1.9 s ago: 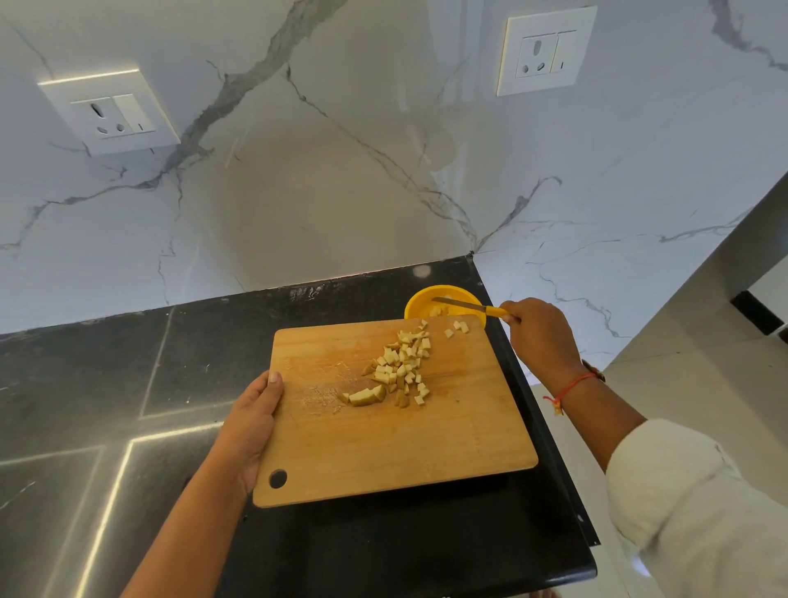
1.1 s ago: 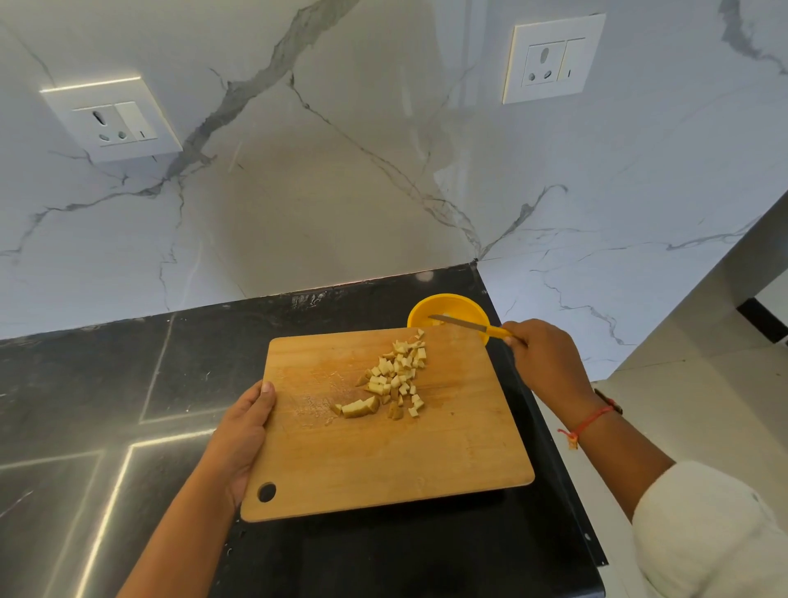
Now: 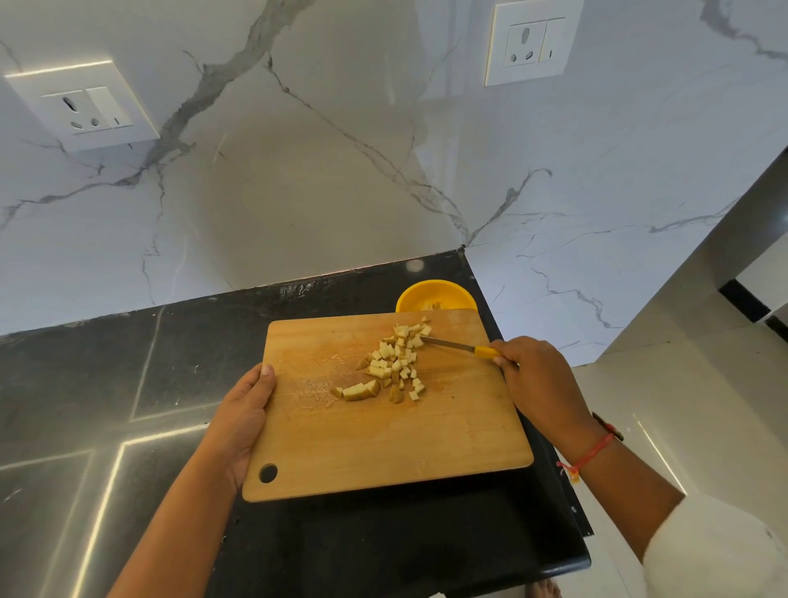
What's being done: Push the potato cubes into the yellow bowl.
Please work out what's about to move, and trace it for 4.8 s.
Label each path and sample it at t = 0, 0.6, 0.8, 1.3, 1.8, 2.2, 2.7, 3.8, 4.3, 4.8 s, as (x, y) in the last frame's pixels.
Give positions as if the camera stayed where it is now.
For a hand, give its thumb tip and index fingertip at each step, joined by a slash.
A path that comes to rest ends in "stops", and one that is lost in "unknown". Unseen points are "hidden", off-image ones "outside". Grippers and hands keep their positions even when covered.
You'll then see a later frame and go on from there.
wooden cutting board: (382, 402) (385, 404) (391, 403) (393, 407) (394, 407) (396, 406) (394, 401) (398, 403) (401, 407) (395, 403)
yellow-handled knife: (475, 350) (467, 335) (459, 355) (468, 325) (454, 324) (477, 333) (481, 392) (472, 328) (469, 331) (482, 347)
pile of potato cubes: (394, 361) (393, 367) (400, 368) (403, 371) (404, 372) (406, 371) (405, 366) (399, 362) stops
left hand: (271, 366)/(285, 367) (273, 366)/(287, 367) (281, 362)/(294, 364) stops
right hand: (497, 352)/(490, 346) (490, 342)/(483, 332) (483, 360)/(475, 347) (486, 328)/(482, 331) (478, 328)/(471, 316) (502, 343)/(494, 336) (508, 392)/(498, 378) (493, 332)/(487, 327) (489, 333)/(482, 331) (507, 354)/(500, 343)

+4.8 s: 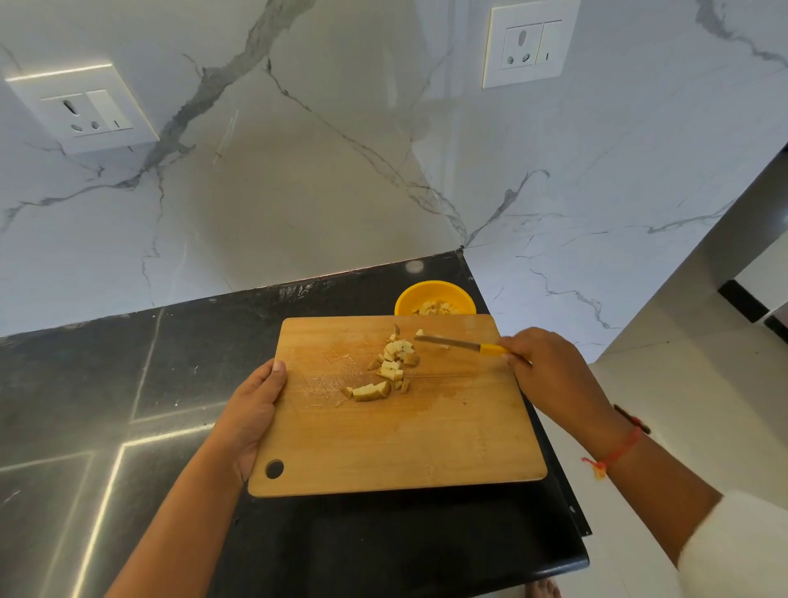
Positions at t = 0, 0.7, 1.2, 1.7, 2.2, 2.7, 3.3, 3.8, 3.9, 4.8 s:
wooden cutting board: (394, 403) (398, 406) (408, 411) (409, 419) (403, 408) (411, 406) (415, 410) (414, 404) (414, 400) (407, 421)
yellow-handled knife: (480, 348) (477, 327) (460, 374) (468, 329) (459, 348) (432, 399) (459, 331) (432, 350) (421, 381) (462, 312)
pile of potato cubes: (394, 365) (397, 367) (408, 361) (430, 319) stops
left hand: (282, 361)/(297, 364) (284, 363)/(298, 365) (293, 364)/(309, 366) (295, 370)/(309, 372) (288, 364)/(302, 366) (299, 361)/(313, 362) (309, 361)/(321, 362) (307, 353)/(321, 354) (308, 350)/(321, 351) (295, 370)/(311, 370)
right hand: (506, 354)/(499, 344) (500, 334)/(493, 326) (483, 375)/(475, 365) (487, 330)/(483, 331) (480, 355)/(470, 341) (457, 406)/(447, 395) (480, 334)/(477, 331) (452, 360)/(445, 350) (444, 387)/(437, 382) (477, 321)/(476, 317)

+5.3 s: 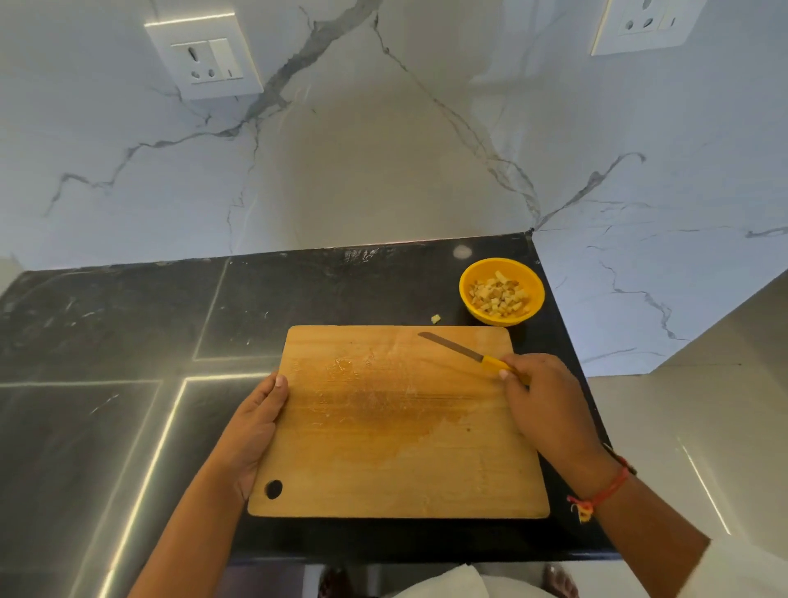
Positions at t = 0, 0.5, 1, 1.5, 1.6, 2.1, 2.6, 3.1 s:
wooden cutting board: (399, 419) (363, 431) stops
yellow-handled knife: (483, 359) (428, 378) (424, 379) (411, 377) stops
left hand: (288, 379)/(305, 379) (268, 401)/(274, 401) (278, 400)/(273, 402) (344, 399)/(315, 370) (353, 398)/(328, 370) (362, 390)/(340, 365) (367, 382)/(348, 360) (379, 380)/(359, 356)
right hand: (505, 369)/(504, 352) (449, 381)/(447, 366) (443, 380)/(442, 367) (435, 388)/(424, 369) (436, 393)/(423, 372) (438, 319)/(429, 315) (440, 319)/(432, 316) (499, 283)/(496, 291)

